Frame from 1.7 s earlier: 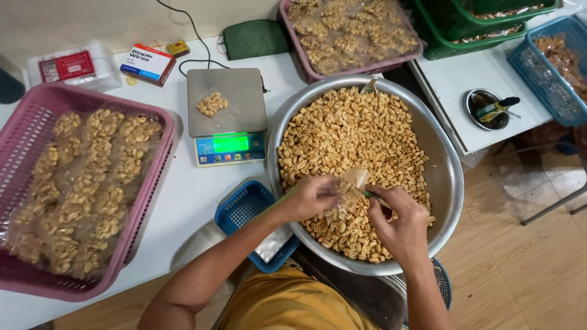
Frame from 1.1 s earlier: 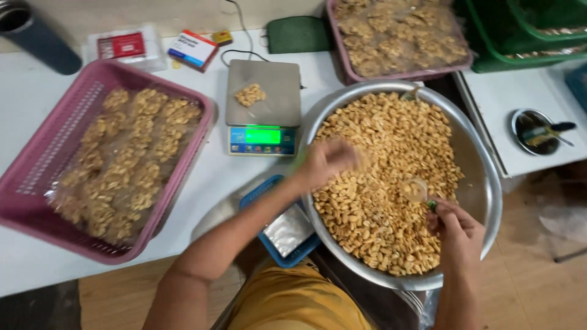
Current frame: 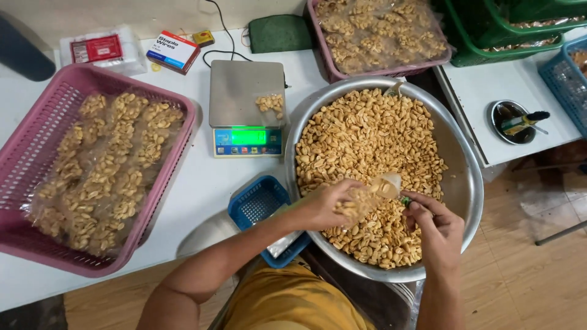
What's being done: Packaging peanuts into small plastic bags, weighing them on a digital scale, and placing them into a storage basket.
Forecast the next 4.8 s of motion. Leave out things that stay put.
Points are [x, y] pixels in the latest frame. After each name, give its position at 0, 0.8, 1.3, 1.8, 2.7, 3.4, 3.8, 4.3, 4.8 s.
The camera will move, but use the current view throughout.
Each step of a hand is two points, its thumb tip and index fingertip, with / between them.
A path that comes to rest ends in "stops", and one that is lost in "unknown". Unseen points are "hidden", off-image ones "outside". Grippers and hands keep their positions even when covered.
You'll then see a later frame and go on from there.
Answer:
small clear scoop with green handle: [392, 188] [396, 195] [374, 197] [386, 186] [396, 180] [399, 191] [374, 190] [384, 195] [381, 182]
small clear peanut bag: [270, 105] [270, 105] [270, 105] [270, 105] [270, 105] [271, 105] [271, 105] [113, 128] hidden
small clear peanut bag: hidden hidden [265, 198] [343, 191] [363, 192] [289, 99] [241, 95] stops
left hand: [346, 225]/[364, 189] [216, 172]/[184, 148] [268, 201]/[267, 202] [346, 200]/[341, 194] [358, 205]/[369, 182] [291, 100]/[291, 98] [269, 111]/[270, 114] [145, 125]/[134, 131] [272, 215]/[268, 214]
right hand: [414, 205]/[405, 194] [411, 202]/[408, 202] [387, 198]/[380, 200] [408, 193]/[397, 189] [421, 196]/[413, 185] [419, 202]/[412, 195] [393, 200]/[386, 192] [404, 203]/[401, 202] [389, 190]/[386, 188]

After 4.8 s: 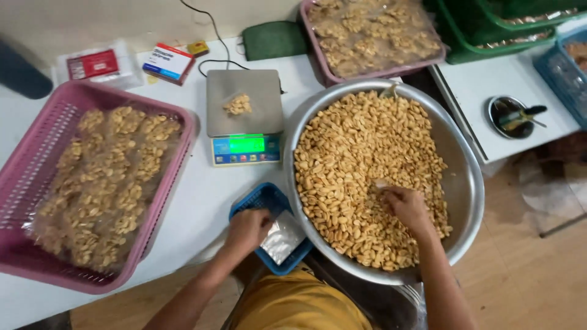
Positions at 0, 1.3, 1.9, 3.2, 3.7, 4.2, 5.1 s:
small clear scoop with green handle: [381, 186] [396, 182] [391, 191] [375, 195] [384, 201] [383, 202] [399, 186]
small clear peanut bag: [238, 105] [238, 105] [238, 105] [241, 113] [350, 187] [363, 211] [168, 129]
small clear peanut bag: [273, 226] [363, 202] [375, 224] [265, 99] stops
left hand: [272, 224]/[268, 223] [371, 208]/[371, 195] [378, 219]/[376, 219] [236, 104]/[237, 108] [352, 191]/[356, 188] [357, 184]/[366, 198] [186, 144]/[174, 131]
right hand: [389, 194]/[385, 192] [424, 195]/[413, 188] [406, 208]/[400, 200] [394, 206]/[386, 200] [404, 211]/[395, 204] [398, 210]/[391, 204] [406, 192]/[409, 196]

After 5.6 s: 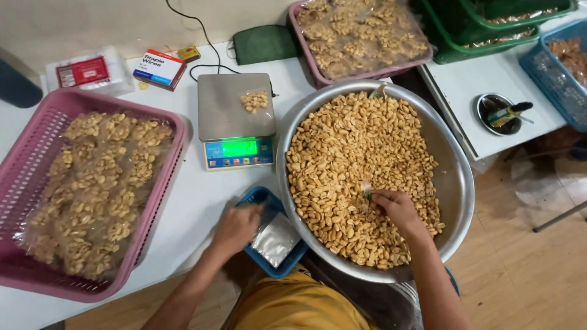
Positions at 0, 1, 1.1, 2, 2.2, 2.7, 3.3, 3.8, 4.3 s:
small clear scoop with green handle: [367, 189] [367, 181] [374, 178] [382, 188] [378, 195] [370, 200] [371, 204] [369, 199] [392, 178]
small clear peanut bag: [254, 101] [254, 101] [254, 101] [254, 101] [254, 101] [305, 163] [354, 208] hidden hidden
small clear peanut bag: [263, 220] [352, 191] [356, 190] [243, 100] [237, 100] [223, 102] stops
left hand: [261, 218]/[262, 221] [345, 203]/[351, 183] [347, 207]/[354, 185] [253, 97]/[255, 95] [237, 114]/[246, 99] [297, 147]/[307, 151] [352, 204]/[359, 195] [164, 217]/[179, 203] [261, 223]/[252, 204]
right hand: [377, 197]/[371, 196] [383, 199]/[377, 188] [390, 198]/[384, 187] [400, 202]/[394, 194] [395, 207]/[390, 200] [386, 209]/[381, 203] [389, 216]/[382, 208] [390, 211]/[382, 202] [401, 187]/[399, 190]

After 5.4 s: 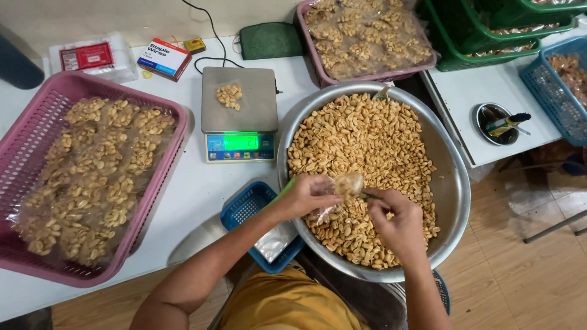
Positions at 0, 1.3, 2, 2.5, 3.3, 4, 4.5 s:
small clear scoop with green handle: [353, 187] [370, 199] [370, 204] [374, 202] [365, 186] [357, 187] [380, 182]
small clear peanut bag: [228, 95] [226, 108] [334, 209] hidden hidden hidden hidden
small clear peanut bag: [336, 194] [264, 108] stops
small clear peanut bag: hidden hidden hidden hidden [266, 217] [336, 198] [340, 206]
left hand: [339, 202]/[336, 189] [215, 99]/[217, 95] [332, 194]/[337, 198] [144, 178]/[140, 183] [263, 211]/[263, 210] [338, 204]/[337, 194] [346, 200]/[346, 197]
right hand: [371, 205]/[365, 196] [381, 211]/[378, 204] [384, 217]/[379, 210] [390, 218]/[383, 211] [374, 193]/[369, 191] [373, 206]/[367, 196] [405, 197]/[395, 189]

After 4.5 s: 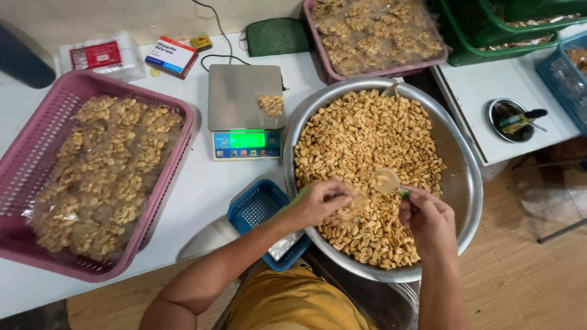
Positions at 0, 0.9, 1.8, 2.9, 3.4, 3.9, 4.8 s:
small clear scoop with green handle: [387, 182] [362, 195] [385, 191] [376, 205] [369, 188] [386, 185] [386, 191]
small clear peanut bag: [271, 105] [269, 118] hidden hidden hidden hidden hidden
small clear peanut bag: [347, 206] [231, 96] stops
small clear peanut bag: hidden hidden hidden [291, 198] [347, 199] [351, 204] [343, 166]
left hand: [352, 200]/[352, 197] [253, 100]/[257, 97] [139, 173]/[139, 168] [303, 198]/[307, 197] [352, 208]/[353, 191] [361, 209]/[363, 195] [342, 158]/[353, 168]
right hand: [413, 197]/[403, 188] [382, 202]/[377, 197] [399, 209]/[394, 198] [392, 204]/[385, 214] [381, 205]/[377, 196] [413, 198]/[404, 189] [407, 204]/[400, 197]

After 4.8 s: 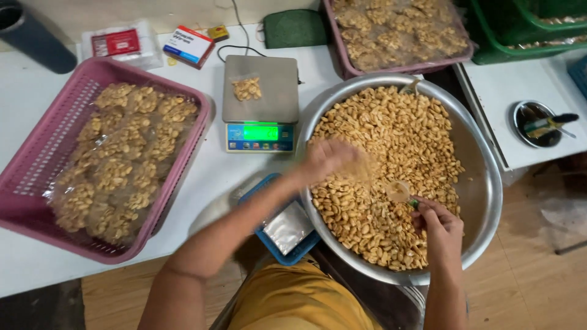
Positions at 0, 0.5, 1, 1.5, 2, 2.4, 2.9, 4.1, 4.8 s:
small clear scoop with green handle: [400, 192] [397, 192] [390, 197] [392, 200] [395, 204] [401, 204] [448, 185] [380, 184] [405, 181]
small clear peanut bag: [246, 88] [249, 85] [305, 161] [364, 242] [373, 264] hidden hidden hidden hidden
small clear peanut bag: [358, 165] [275, 91] stops
small clear peanut bag: hidden hidden hidden hidden hidden hidden [288, 225] [361, 192] [368, 211]
left hand: [358, 157]/[368, 168] [242, 111]/[250, 90] [297, 151]/[313, 159] [365, 215]/[371, 224] [378, 238]/[382, 243] [195, 133]/[207, 112] [287, 219]/[276, 204] [356, 195]/[358, 190] [373, 207]/[375, 194]
right hand: [422, 207]/[414, 200] [417, 206]/[408, 201] [412, 209]/[403, 202] [413, 211]/[403, 207] [410, 211]/[405, 206] [423, 216]/[418, 213] [439, 198]/[439, 198] [396, 203]/[390, 193] [434, 198]/[425, 188]

